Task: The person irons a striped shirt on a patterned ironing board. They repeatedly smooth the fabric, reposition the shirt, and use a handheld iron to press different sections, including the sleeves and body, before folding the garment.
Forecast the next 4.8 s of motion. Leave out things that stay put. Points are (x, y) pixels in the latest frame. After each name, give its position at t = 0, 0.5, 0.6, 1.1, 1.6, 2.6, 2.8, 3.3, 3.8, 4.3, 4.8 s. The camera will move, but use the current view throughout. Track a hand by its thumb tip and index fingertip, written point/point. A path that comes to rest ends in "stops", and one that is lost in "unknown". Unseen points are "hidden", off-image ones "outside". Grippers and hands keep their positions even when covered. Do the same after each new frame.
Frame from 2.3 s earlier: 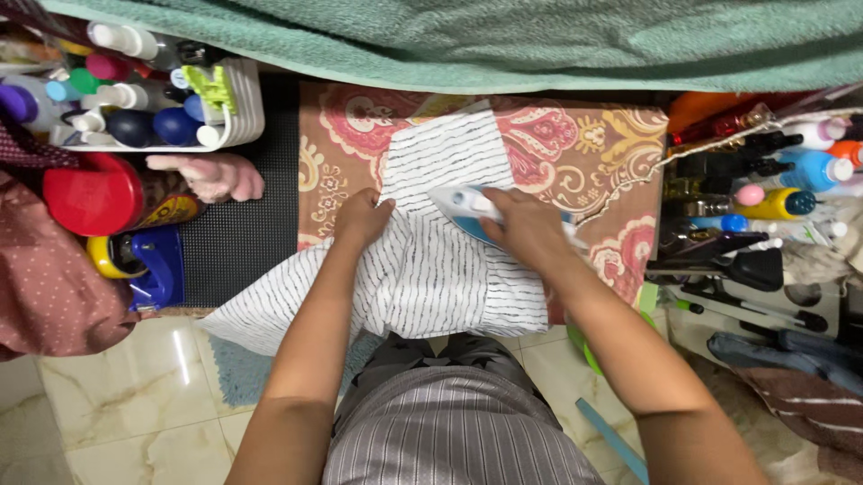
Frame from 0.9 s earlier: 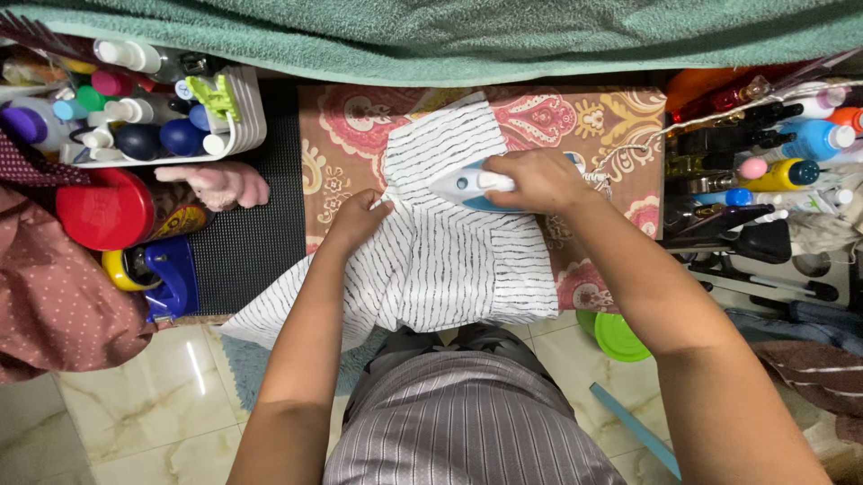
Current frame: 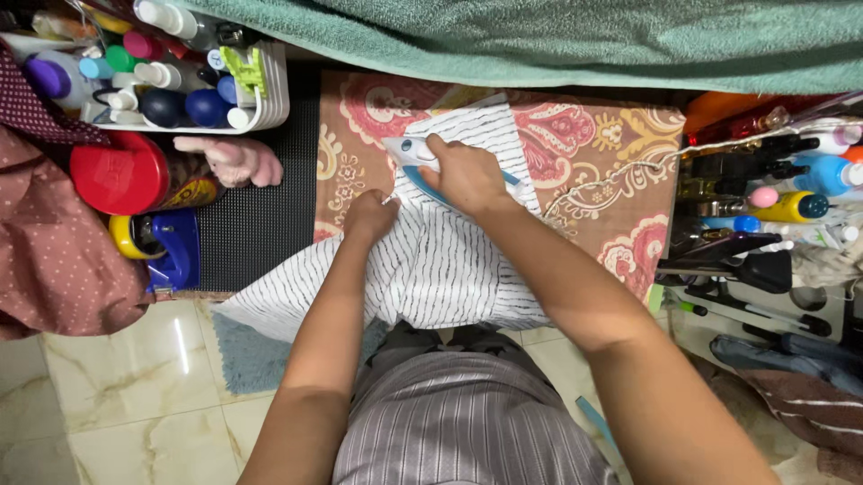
white striped shirt: (431, 256) (441, 239) (441, 239) (447, 239) (487, 243) (487, 243) (487, 243) (501, 237) (456, 369) (372, 457) (407, 482)
blue and white iron: (438, 168) (508, 147) (516, 162) (532, 161) (541, 151) (643, 222) (689, 185) (692, 176) (642, 213) stops
left hand: (398, 200)/(386, 205) (400, 199)/(389, 203) (399, 198)/(389, 204) (391, 195)/(381, 182) (462, 206)/(437, 161) (472, 201)/(477, 155) (522, 237)/(548, 214) (525, 270)/(533, 258) (518, 311)/(511, 297) (364, 384)/(360, 358) (245, 333)/(242, 309)
right hand: (424, 171)/(436, 149) (503, 135)/(526, 119) (511, 157)/(532, 134) (514, 156)/(535, 126) (511, 147)/(528, 118) (592, 212)/(616, 186) (631, 186)/(663, 180) (616, 184)/(641, 185) (560, 313)/(584, 296) (520, 328)/(521, 316) (614, 331)/(628, 322)

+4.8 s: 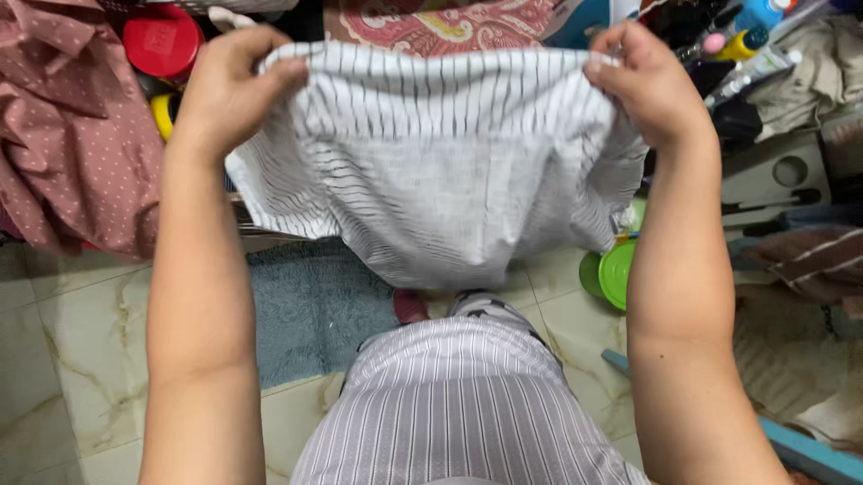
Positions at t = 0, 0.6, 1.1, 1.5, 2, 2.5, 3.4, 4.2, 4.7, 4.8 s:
white striped shirt: (442, 162) (449, 90) (445, 78) (448, 91) (463, 75) (459, 81) (483, 68) (454, 43) (439, 68) (443, 72)
left hand: (298, 72)/(293, 63) outside (337, 167)/(324, 161) (345, 166)/(351, 158) (402, 148)/(394, 150) (404, 157)/(380, 153) (417, 129)/(420, 132) outside (307, 29)/(298, 14) (353, 33)/(341, 28)
right hand: (588, 74)/(596, 60) outside (533, 107)/(537, 90) (466, 178)/(478, 160) (526, 168)/(525, 174) (402, 67)/(383, 22) (434, 87)/(437, 77) (378, 84)/(364, 60) (432, 58)/(428, 10) (442, 67)/(443, 40)

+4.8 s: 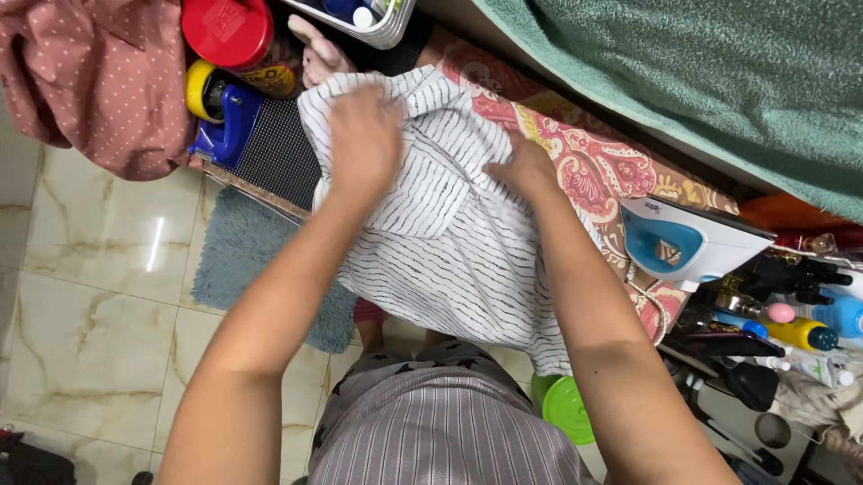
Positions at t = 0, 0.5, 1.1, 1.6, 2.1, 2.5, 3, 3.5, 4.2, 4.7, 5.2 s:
white striped shirt: (452, 222) (463, 208) (469, 209) (473, 217) (484, 223) (470, 208) (456, 198) (444, 190) (462, 214) (478, 224) (478, 222)
left hand: (398, 111)/(389, 99) (382, 156)/(381, 142) (450, 223)/(453, 202) (442, 226)/(439, 215) (453, 231)/(461, 218) (531, 238)/(527, 221) (469, 224)/(482, 206) (469, 229)/(482, 188) (492, 223)/(516, 200) (586, 242)/(554, 229) (531, 265)/(548, 255)
right hand: (488, 168)/(508, 136) (574, 133)/(585, 119) (522, 204)/(528, 183) (518, 289)/(516, 270) (569, 318)/(584, 305) (542, 313)/(546, 309) (533, 310)/(569, 303) (493, 319)/(500, 306) (589, 371)/(603, 371) (624, 327)/(662, 337) (633, 373)/(638, 358)

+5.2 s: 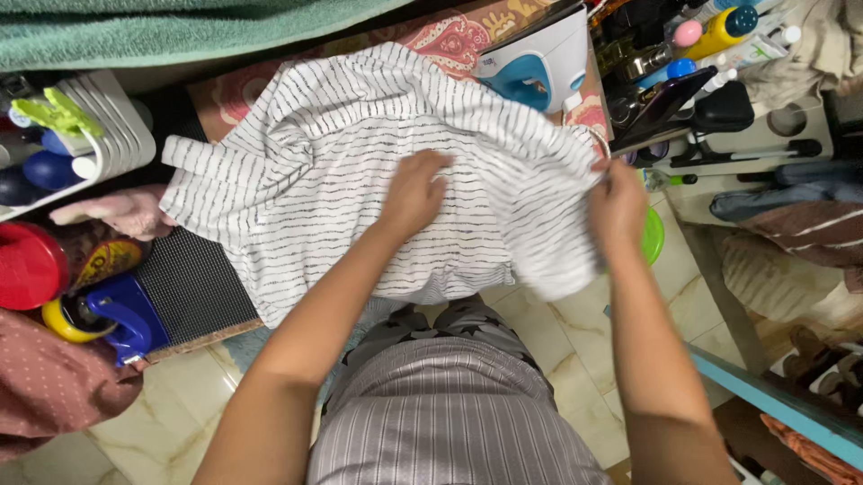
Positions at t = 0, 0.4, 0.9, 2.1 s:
blue and white iron: (537, 70) (537, 70) outside (402, 223)
left hand: (445, 180)/(452, 157) (379, 219)/(357, 180) (413, 259)/(388, 217) (377, 299)/(371, 291)
right hand: (606, 185)/(599, 169) (546, 129)/(565, 94) (612, 48)/(626, 6) (395, 238)/(391, 202)

